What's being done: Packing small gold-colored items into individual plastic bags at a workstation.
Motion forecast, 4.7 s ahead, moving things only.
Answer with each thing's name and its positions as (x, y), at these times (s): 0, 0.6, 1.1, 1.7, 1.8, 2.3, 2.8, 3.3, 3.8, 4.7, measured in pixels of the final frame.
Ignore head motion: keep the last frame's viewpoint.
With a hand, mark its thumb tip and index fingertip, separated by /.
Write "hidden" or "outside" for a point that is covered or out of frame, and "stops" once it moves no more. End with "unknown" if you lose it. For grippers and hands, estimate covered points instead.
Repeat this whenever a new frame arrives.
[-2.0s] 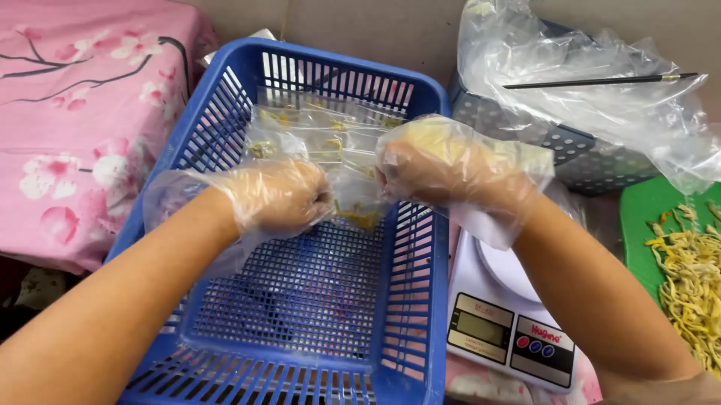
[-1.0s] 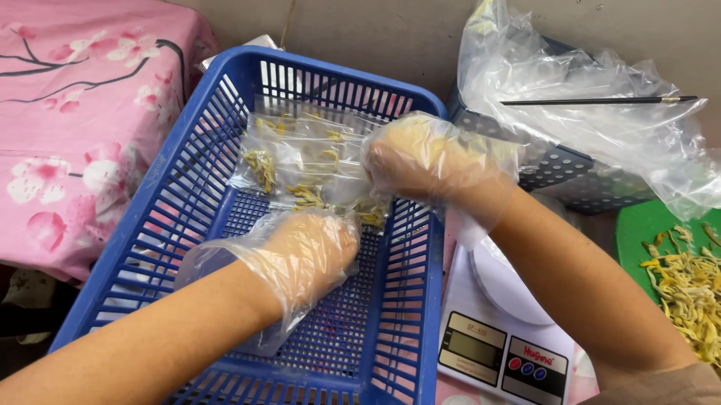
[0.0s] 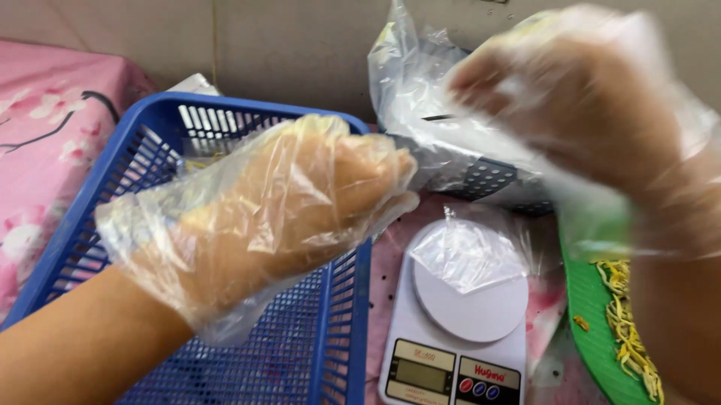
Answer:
clear plastic bag filled with yellow strips: (293, 222) (319, 235) (319, 235) (319, 235) (319, 235) (319, 235) (319, 235) (319, 235) hidden hidden
small clear plastic bag: hidden hidden hidden (579, 88) (611, 102) outside outside outside outside outside
left hand: (395, 205)/(381, 185) (440, 131)/(445, 127) (480, 122)/(473, 109) (510, 93)/(505, 90) (558, 120)/(554, 73) outside outside outside outside outside
right hand: (453, 94)/(454, 94) (532, 136)/(508, 138) (530, 104)/(512, 137) (580, 81)/(588, 92) (607, 85)/(611, 98) outside outside outside outside outside

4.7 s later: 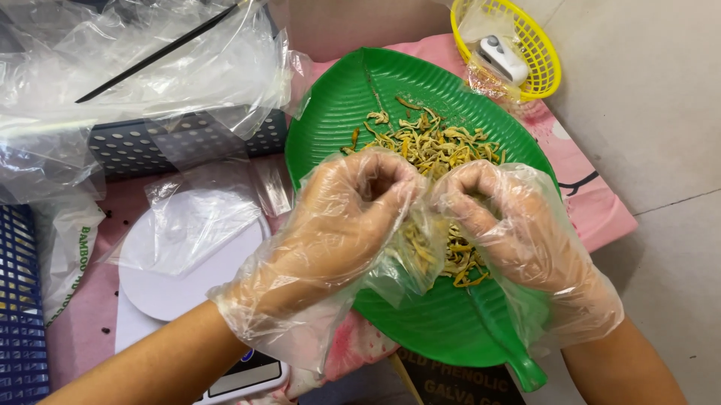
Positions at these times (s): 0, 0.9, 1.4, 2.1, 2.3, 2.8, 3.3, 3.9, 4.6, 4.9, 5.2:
small clear plastic bag: (408, 247) (402, 235) (402, 230) (403, 222) (409, 213) (390, 232) (392, 225) (422, 199) (389, 186) (388, 184) (380, 184)
left hand: (408, 186)/(417, 198) (413, 170)/(421, 177) (422, 167)/(431, 169) (397, 187)/(391, 206) (401, 197)/(381, 208) (404, 185)/(359, 218) (379, 170)/(344, 164) (428, 220)/(417, 164) (398, 207)/(382, 161) (397, 207)/(385, 161) (390, 203)/(379, 159)
right hand: (447, 192)/(451, 214) (441, 205)/(441, 182) (424, 236)/(427, 226) (480, 181)/(441, 184) (492, 166)/(494, 217) (485, 222)/(432, 179) (477, 179)/(438, 214) (450, 188)/(435, 223) (430, 241)/(427, 224) (420, 219)/(420, 197) (415, 212)/(419, 211)

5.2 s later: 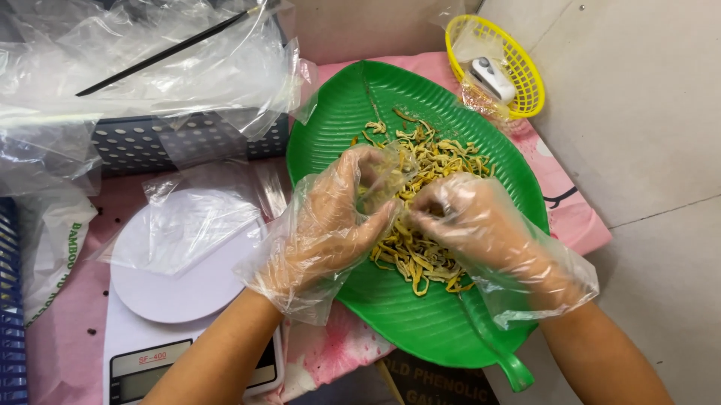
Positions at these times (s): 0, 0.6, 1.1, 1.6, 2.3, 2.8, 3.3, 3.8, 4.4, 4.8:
small clear plastic bag: (383, 186) (390, 195) (394, 194) (397, 197) (396, 201) (383, 203) (384, 206) (381, 204) (386, 212) (375, 224)
pinch of yellow dried strips: (410, 214) (417, 187) (422, 184) (422, 184) (412, 183) (404, 188) (391, 203) (386, 199) hidden hidden
left hand: (391, 205)/(383, 162) (395, 217)/(388, 174) (394, 221)/(391, 178) (401, 225)/(402, 179) (411, 222)/(396, 163) (404, 220)/(400, 179) (400, 221)/(398, 180) (398, 217)/(395, 171) (407, 228)/(402, 171) (405, 218)/(397, 156)
right hand: (412, 215)/(416, 214) (427, 194)/(433, 182) (455, 181)/(444, 167) (451, 184)/(436, 172) (421, 170)/(433, 155) (419, 179)/(428, 157) (412, 184)/(418, 163) (406, 217)/(393, 194) (398, 253)/(380, 232) (413, 196)/(409, 189)

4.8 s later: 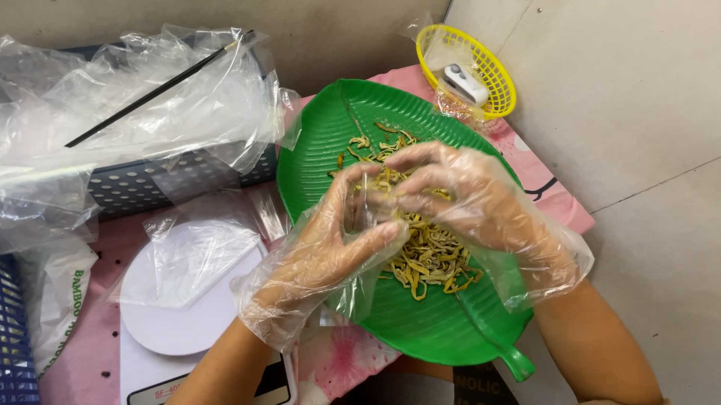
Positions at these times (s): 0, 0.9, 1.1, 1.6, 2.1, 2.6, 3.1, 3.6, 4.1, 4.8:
small clear plastic bag: (370, 236) (419, 176) (424, 174) (425, 190) (426, 210) (420, 188) (416, 187) (416, 184) (413, 190) (385, 220)
left hand: (397, 228)/(383, 169) (388, 231)/(402, 190) (402, 222)/(396, 182) (383, 202)/(385, 222) (371, 240)/(362, 244) (412, 226)/(400, 188) (370, 218)/(364, 231) (363, 216)/(356, 207) (408, 185)/(397, 183) (367, 196)/(367, 208)
right hand: (402, 206)/(398, 199) (450, 142)/(450, 154) (456, 131)/(454, 137) (464, 173)/(457, 176) (517, 130)/(509, 134) (461, 153)/(468, 140) (481, 122)/(480, 122) (473, 129)/(472, 130) (428, 170)/(431, 164) (397, 226)/(395, 207)

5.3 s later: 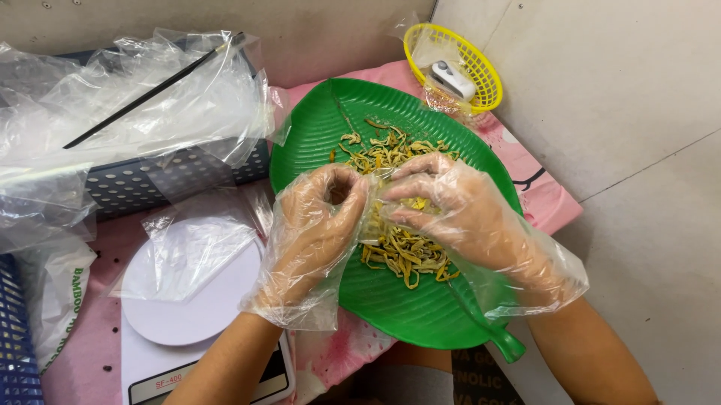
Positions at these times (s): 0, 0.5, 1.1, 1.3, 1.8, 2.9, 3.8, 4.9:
small clear plastic bag: (377, 211) (381, 211) (385, 213) (386, 214) (392, 214) (386, 213) stops
right hand: (392, 216)/(388, 197) (415, 193)/(412, 169) (427, 195)/(422, 189) (440, 180)/(431, 173) (431, 187)/(421, 172) (424, 180)/(418, 172) (406, 192)/(407, 195) (399, 169)/(399, 161)

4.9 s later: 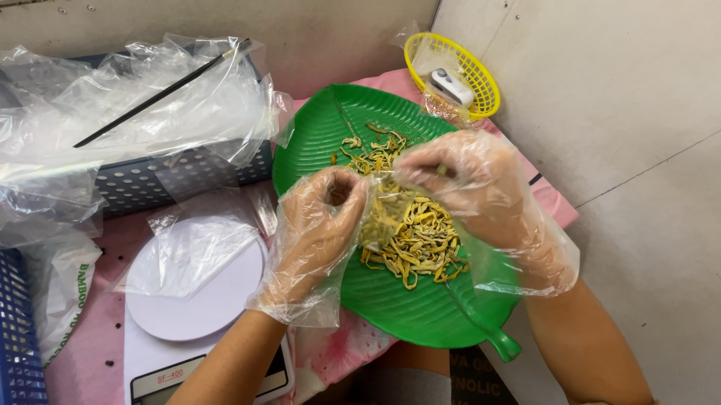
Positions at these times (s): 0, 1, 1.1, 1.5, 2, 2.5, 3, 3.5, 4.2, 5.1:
small clear plastic bag: (383, 209) (400, 159) (402, 160) (391, 144) (381, 161) (391, 183) (375, 177) (386, 194) (356, 190) (385, 245)
left hand: (363, 182)/(363, 193) (378, 133)/(371, 143) (386, 155)/(372, 141) (373, 147)/(375, 164) (372, 157)/(375, 167) (393, 195)/(390, 207) (371, 164)/(373, 190) (375, 155)/(375, 176) (347, 98)/(345, 101) (379, 233)/(408, 184)
right hand: (399, 170)/(399, 163) (410, 167)/(384, 159) (409, 162)/(387, 158) (401, 165)/(401, 167) (401, 169)/(408, 173) (417, 141)/(422, 164) (387, 188)/(371, 202) (387, 201)/(366, 206) (361, 277)/(339, 267) (407, 231)/(371, 227)

